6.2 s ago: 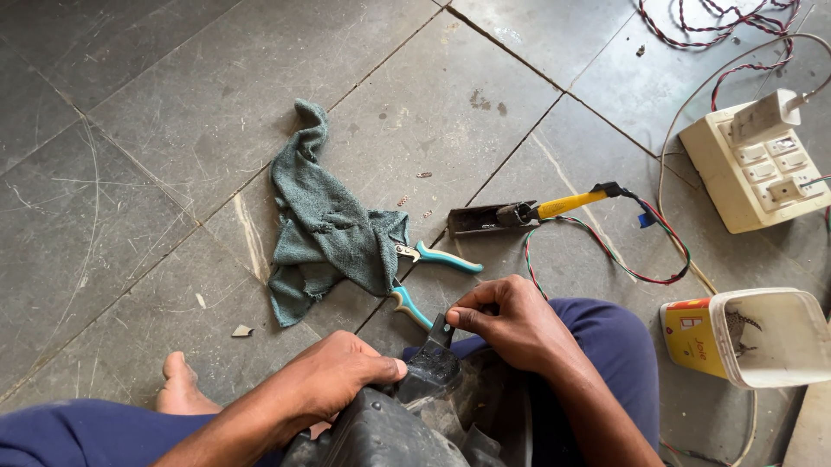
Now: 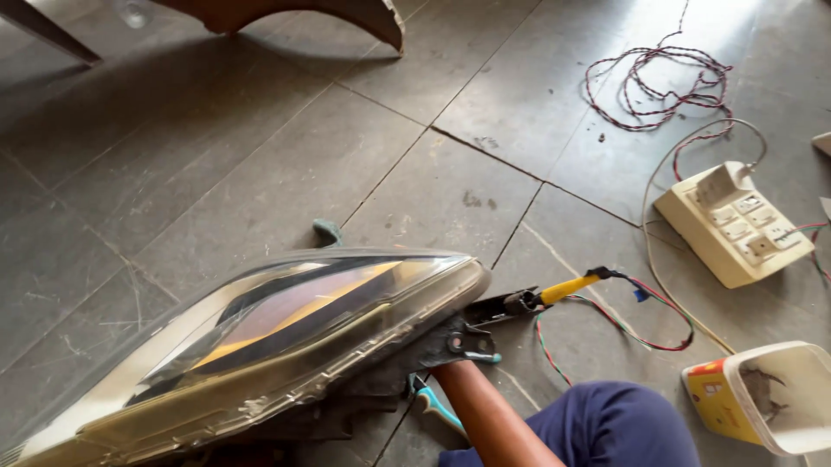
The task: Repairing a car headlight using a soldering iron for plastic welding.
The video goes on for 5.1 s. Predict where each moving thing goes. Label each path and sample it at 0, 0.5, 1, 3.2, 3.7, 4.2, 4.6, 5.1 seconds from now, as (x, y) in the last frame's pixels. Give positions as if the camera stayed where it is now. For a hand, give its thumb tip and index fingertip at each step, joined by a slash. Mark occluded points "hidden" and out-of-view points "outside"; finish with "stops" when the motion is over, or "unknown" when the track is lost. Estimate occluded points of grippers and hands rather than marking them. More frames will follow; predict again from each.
car headlight assembly: (266, 357) (240, 364) (197, 377) stops
yellow soldering iron: (556, 293) (556, 293) (525, 299) (529, 413) (545, 412) (547, 410) (524, 421) (463, 453)
right hand: (418, 295)/(411, 291) (477, 302)/(491, 301) (537, 264)/(553, 276) (586, 383)/(578, 403) (593, 395)/(594, 390) (593, 395)/(597, 388) unknown

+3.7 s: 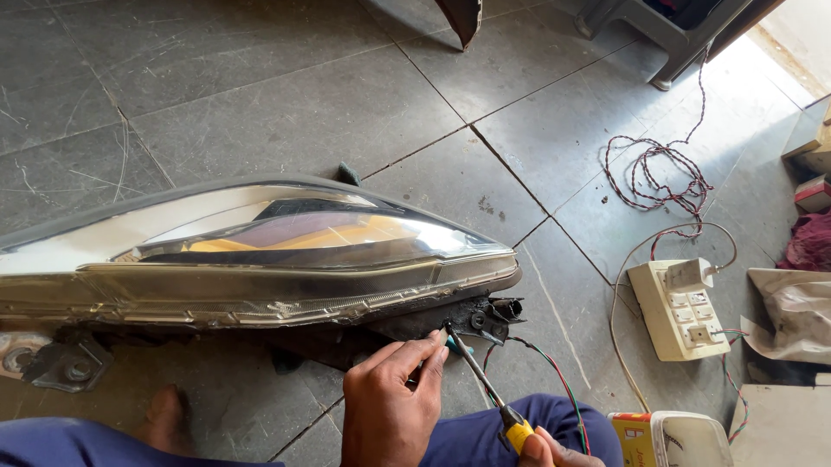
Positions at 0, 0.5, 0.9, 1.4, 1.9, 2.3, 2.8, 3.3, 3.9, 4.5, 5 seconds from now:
yellow soldering iron: (519, 435) (518, 434) (520, 432) (528, 425) (527, 425) (524, 426) (524, 427) (525, 428) (520, 433) (540, 446) (519, 439)
small metal mesh piece: (440, 337) (441, 336) (442, 334) (439, 334) (438, 335) (440, 335) (439, 336) (438, 338) (440, 348) (371, 402) (371, 402)
left hand: (442, 350)/(438, 328) (442, 349)/(438, 325) (444, 348)/(438, 325) (443, 350)/(437, 326) (442, 350)/(435, 331) (443, 350)/(433, 338) (440, 351)/(432, 337) (440, 351)/(431, 341) (438, 356)/(428, 343) (366, 406)/(360, 395) (368, 408)/(362, 398)

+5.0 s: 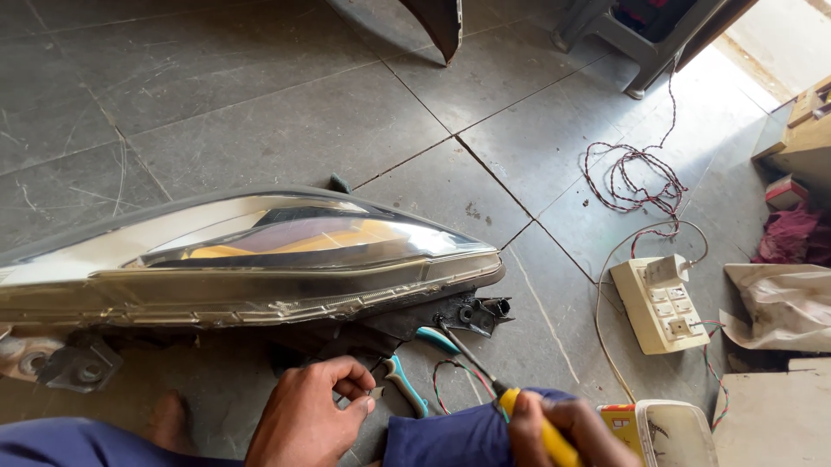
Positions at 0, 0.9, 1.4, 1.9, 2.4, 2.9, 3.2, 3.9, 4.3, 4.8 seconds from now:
yellow soldering iron: (514, 403) (550, 361) (551, 352) (551, 353) (552, 338) (551, 329) (563, 335) (551, 337) (544, 308) (543, 291)
small metal mesh piece: (375, 394) (378, 397) (380, 395) (381, 399) (361, 424) (363, 423) (362, 422) (372, 422) stops
left hand: (373, 400)/(366, 392) (375, 401)/(372, 387) (377, 402)/(372, 391) (378, 404)/(375, 390) (342, 421)/(351, 406) (346, 424)/(353, 413) (343, 427)/(352, 417) (355, 433)/(361, 419) stops
right hand: (527, 391)/(534, 421) (552, 356)/(553, 355) (554, 344)/(556, 348) (557, 350)/(554, 346) (556, 327)/(556, 336) (553, 324)/(553, 322) (569, 328)/(563, 330) (556, 328)/(550, 332) (541, 305)/(543, 302) (531, 293)/(538, 289)

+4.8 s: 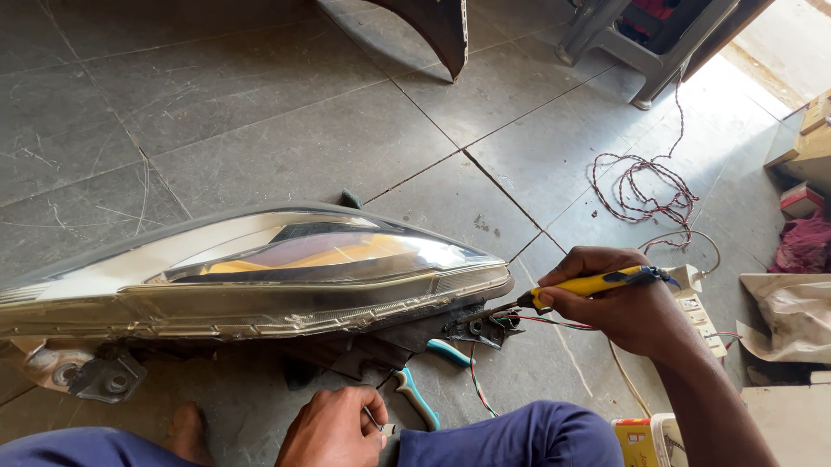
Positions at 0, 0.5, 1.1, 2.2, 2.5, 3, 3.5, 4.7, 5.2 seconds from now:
yellow soldering iron: (551, 296) (551, 300) (546, 305) (544, 321) (544, 313) (552, 308) (552, 311) (550, 305) (548, 313)
small metal mesh piece: (388, 429) (325, 442) hidden hidden hidden hidden hidden hidden hidden
left hand: (369, 442)/(377, 428) (309, 437)/(312, 429) (283, 387)/(281, 380) (321, 373)/(307, 355) (319, 369)/(312, 365) (306, 383)/(301, 381) (319, 373)/(309, 370) stops
right hand: (539, 298)/(546, 294) (546, 300)/(547, 298) (541, 305)/(542, 300) (541, 317)/(541, 316) (542, 308)/(541, 307) (552, 302)/(549, 303) (552, 305)/(550, 307) (549, 300)/(548, 301) (545, 307)/(544, 307)

